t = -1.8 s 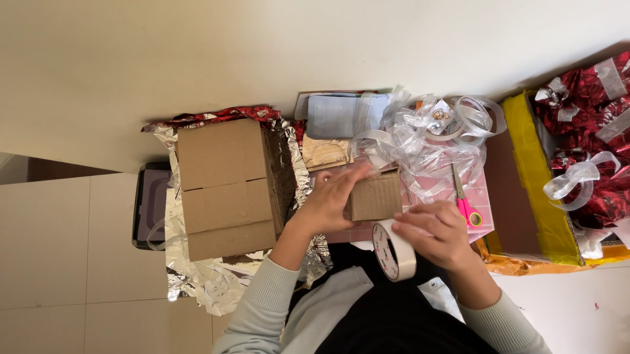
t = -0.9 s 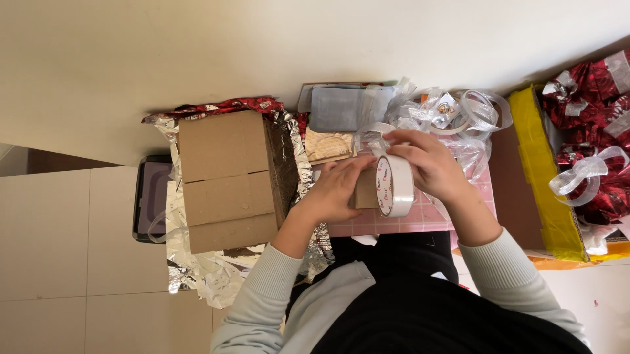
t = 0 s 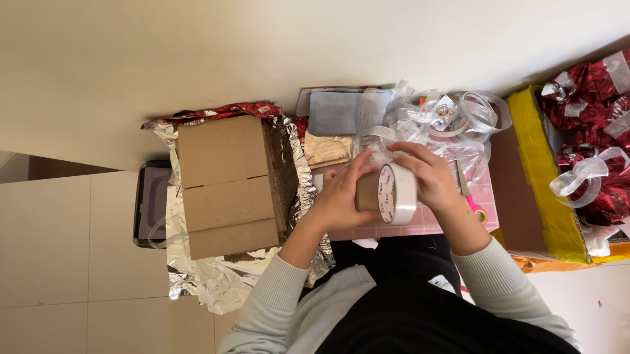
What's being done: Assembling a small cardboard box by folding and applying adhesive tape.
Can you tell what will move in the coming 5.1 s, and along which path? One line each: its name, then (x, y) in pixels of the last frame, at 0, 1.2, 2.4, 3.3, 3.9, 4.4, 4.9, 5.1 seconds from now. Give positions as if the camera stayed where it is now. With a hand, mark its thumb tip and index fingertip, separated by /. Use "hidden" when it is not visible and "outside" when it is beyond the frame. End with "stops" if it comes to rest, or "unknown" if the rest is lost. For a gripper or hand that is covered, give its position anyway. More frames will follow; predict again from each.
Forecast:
small cardboard box: (371, 191) (369, 191) (379, 193) (384, 192) (386, 196) (383, 198) (384, 205) (385, 210)
roll of clear tape: (397, 194) (401, 196) (390, 148) (384, 143) (387, 148) (389, 152) (384, 154) (388, 148)
left hand: (382, 222)/(369, 151) (382, 211)/(381, 191) (377, 220)/(363, 190) (380, 216)/(383, 184) (385, 210)/(381, 191) (395, 222)/(376, 172) (375, 203)/(365, 193) (375, 207)/(365, 203)
right hand: (395, 166)/(389, 160) (410, 172)/(401, 162) (401, 121)/(391, 118) (393, 118)/(385, 113) (396, 120)/(385, 114) (381, 144)/(385, 124) (385, 142)/(382, 129) (391, 132)/(386, 118)

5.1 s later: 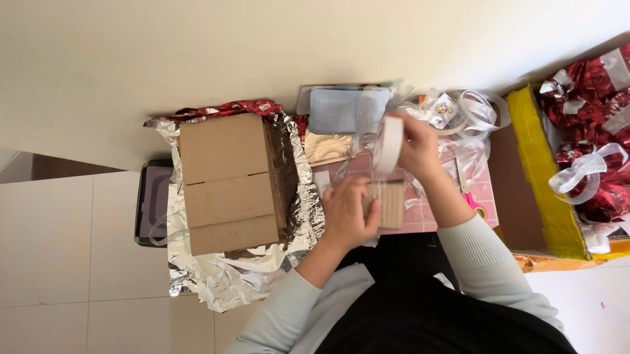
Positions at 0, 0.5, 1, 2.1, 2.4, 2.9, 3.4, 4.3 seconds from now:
small cardboard box: (385, 205) (381, 213) (378, 216) (374, 212) (371, 203) (368, 185) (368, 188) (369, 182)
roll of clear tape: (388, 145) (385, 154) (387, 189) (383, 214) (385, 208) (391, 196) (390, 199) (379, 200)
left hand: (375, 202)/(365, 198) (378, 224)/(367, 223) (378, 246)/(368, 251) (376, 248)/(386, 242) (374, 242)/(379, 235) (367, 233)/(364, 210) (339, 205)/(342, 169) (411, 220)/(393, 167)
right hand: (391, 129)/(386, 114) (385, 133)/(379, 124) (390, 159)/(381, 157) (383, 187)/(374, 183) (384, 186)/(377, 180) (388, 176)/(384, 169) (391, 192)/(385, 172) (387, 180)/(384, 159)

